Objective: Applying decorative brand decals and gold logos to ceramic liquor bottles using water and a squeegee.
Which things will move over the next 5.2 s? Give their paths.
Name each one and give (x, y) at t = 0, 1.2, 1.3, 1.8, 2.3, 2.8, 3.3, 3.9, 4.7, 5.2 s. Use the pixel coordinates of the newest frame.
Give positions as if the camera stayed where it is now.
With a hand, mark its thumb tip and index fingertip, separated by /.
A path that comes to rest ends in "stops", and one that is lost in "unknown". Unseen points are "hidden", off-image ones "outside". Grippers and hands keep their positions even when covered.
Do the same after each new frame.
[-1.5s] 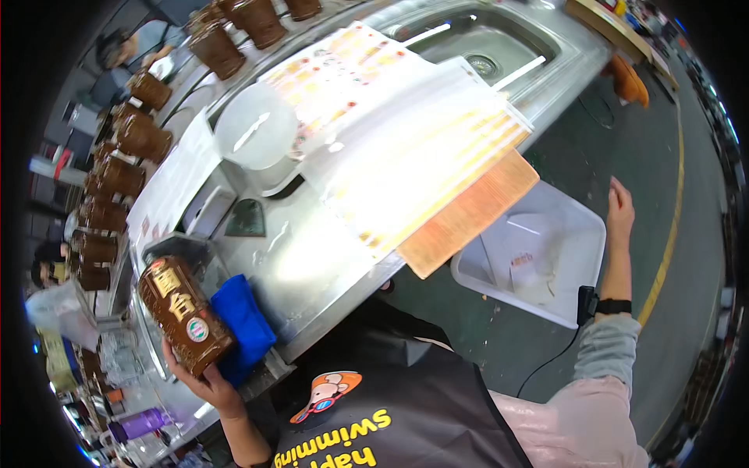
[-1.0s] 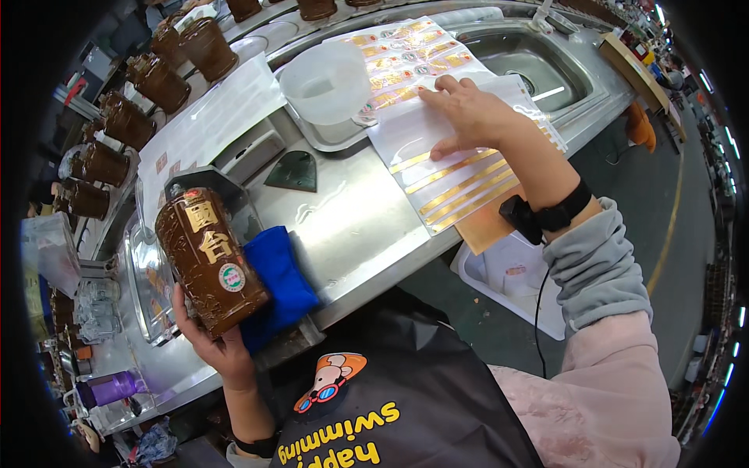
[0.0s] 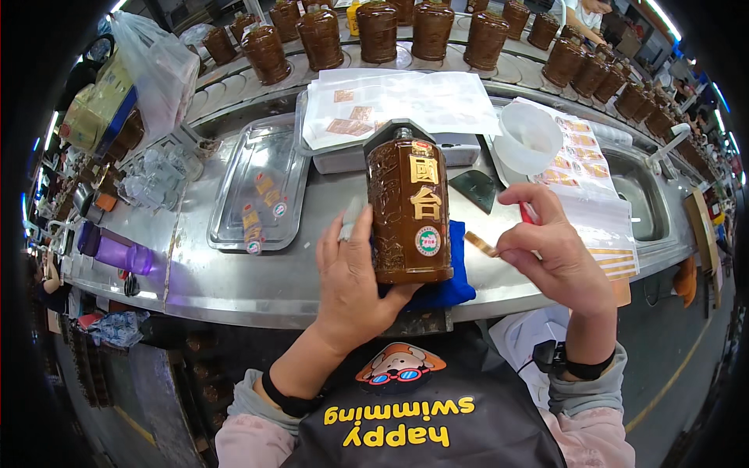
gold decal strip: (481, 245) (412, 281) (412, 281) (414, 276) (424, 268) (417, 275) stops
red squeegee: (527, 215) (456, 238) (452, 238) (468, 239) hidden hidden hidden (481, 276) hidden hidden
left hand: (416, 279)/(371, 208) (381, 276)/(380, 281) (383, 282)/(383, 283) (382, 276)/(378, 277) (395, 269)/(380, 271) (388, 278)/(377, 281) (391, 282)/(380, 284) (390, 277)/(378, 283) stops
right hand: (505, 256)/(508, 251) (420, 301)/(415, 265) (414, 304)/(410, 270) (433, 290)/(453, 278) (447, 270)/(460, 272) (442, 278)/(457, 277) (447, 284)/(462, 282) (445, 281)/(460, 281) stops

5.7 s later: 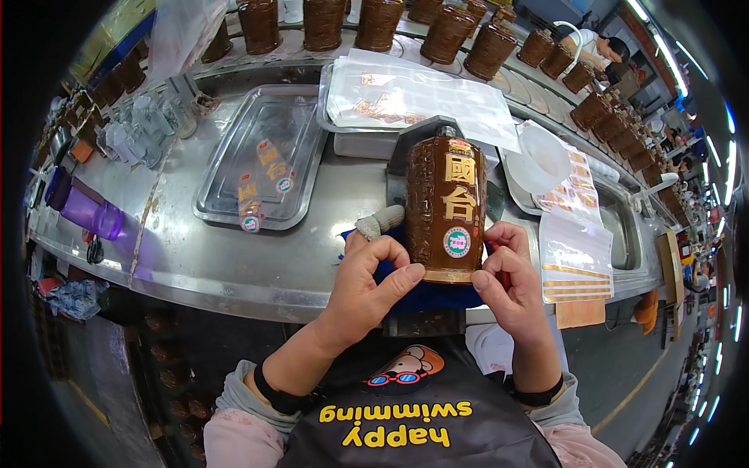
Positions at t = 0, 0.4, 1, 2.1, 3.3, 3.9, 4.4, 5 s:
gold decal strip: (448, 276) (447, 276) (451, 274) (446, 273) (466, 277) (470, 275) (466, 274) (454, 275)
left hand: (418, 272)/(400, 274) (412, 275)/(402, 271) (399, 305)/(408, 286) (398, 292)/(406, 278) (421, 311)/(443, 309) (437, 302)/(455, 307) (428, 290)/(438, 303) (413, 298)/(430, 306)
right hand: (472, 280)/(486, 283) (477, 278)/(491, 283) (478, 278)/(494, 281) (476, 275)/(491, 281) (498, 285)/(501, 288) (494, 282)/(496, 284) (494, 279)/(495, 284) (487, 277)/(492, 285)

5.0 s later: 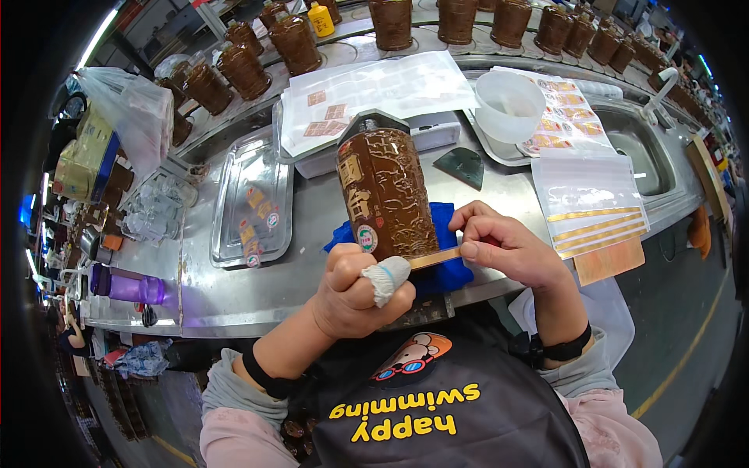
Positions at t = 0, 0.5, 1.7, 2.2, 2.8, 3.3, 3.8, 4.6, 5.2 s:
left hand: (395, 291)/(407, 296) (401, 288)/(410, 290) (394, 294)/(400, 296) (406, 288)/(416, 290) (393, 292)/(398, 296) (410, 288)/(426, 292) (397, 288)/(409, 289) (406, 287)/(424, 289) (408, 285)/(423, 288)
right hand: (464, 253)/(477, 260) (470, 256)/(480, 263) (461, 255)/(476, 262) (463, 251)/(472, 257) (457, 251)/(465, 256) (456, 251)/(463, 256) (458, 249)/(471, 257) (453, 252)/(458, 255) (448, 254)/(454, 254)

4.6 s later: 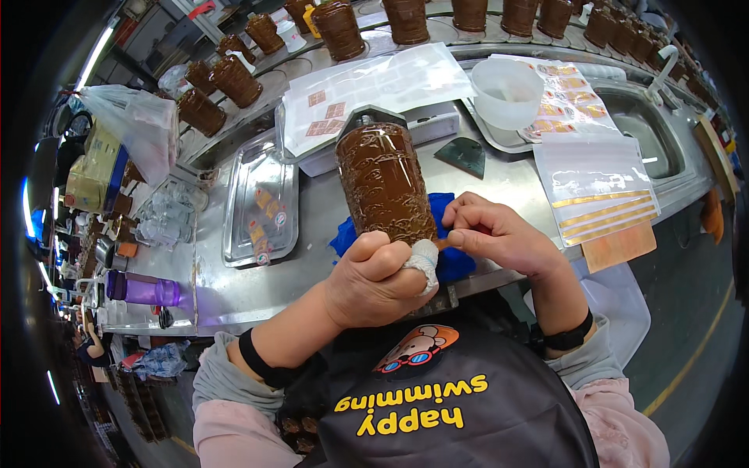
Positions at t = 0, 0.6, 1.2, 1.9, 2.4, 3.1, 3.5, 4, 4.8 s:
gold decal strip: (441, 243) (438, 244) (427, 249) (415, 254) (415, 253) (421, 252) (424, 251) (413, 254) (405, 253)
left hand: (408, 278)/(425, 279) (410, 276)/(423, 278) (411, 277)/(438, 274) (397, 250)/(369, 203) (405, 249)/(362, 204) (407, 285)/(409, 281) (400, 284)/(415, 284) (392, 283)/(389, 277) (422, 287)/(439, 276)
right hand: (452, 241)/(458, 245) (447, 244)/(454, 243) (449, 248)/(456, 247) (436, 258)/(453, 243) (435, 259)/(450, 242) (433, 259)/(450, 243) (434, 259)/(451, 244) (430, 258)/(450, 243) (475, 231)/(475, 197)

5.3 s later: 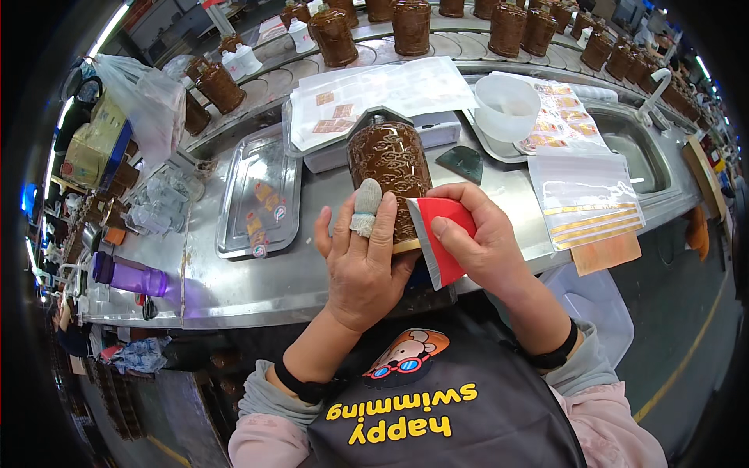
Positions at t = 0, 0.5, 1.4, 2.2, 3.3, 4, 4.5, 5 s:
red squeegee: (442, 239) (450, 239) (460, 243) (457, 242) (431, 305) (456, 247) (467, 241) hidden
left hand: (413, 247)/(389, 196) (403, 248)/(362, 202) (410, 246)/(368, 188) (412, 248)/(379, 189) (408, 250)/(365, 195) (403, 248)/(354, 198) (402, 248)/(354, 199) (410, 251)/(376, 191)
right hand: (437, 222)/(433, 199) (443, 223)/(440, 203) (454, 225)/(448, 210) (451, 226)/(445, 209) (434, 311)/(427, 296) (448, 225)/(452, 220) (458, 215)/(457, 213) (510, 125)/(489, 112)

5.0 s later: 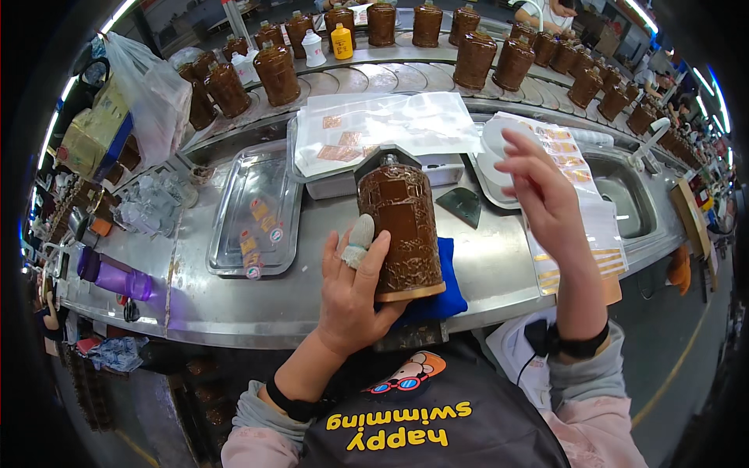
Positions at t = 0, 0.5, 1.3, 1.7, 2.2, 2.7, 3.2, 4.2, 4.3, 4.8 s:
left hand: (408, 290)/(384, 232) (357, 310)/(343, 262) (348, 293)/(342, 260) (375, 256)/(356, 207) (387, 214)/(371, 184) (394, 224)/(366, 184) (392, 225)/(368, 185) (388, 225)/(366, 187) (390, 226)/(368, 186) (399, 230)/(365, 184)
right hand: (518, 180)/(501, 165) (402, 126)/(367, 138) (398, 87)/(401, 83) (433, 206)/(435, 192) (421, 213)/(438, 203) (412, 227)/(435, 211) (416, 223)/(433, 213) (417, 223)/(436, 208) (418, 223)/(437, 208) (455, 193)/(451, 160)

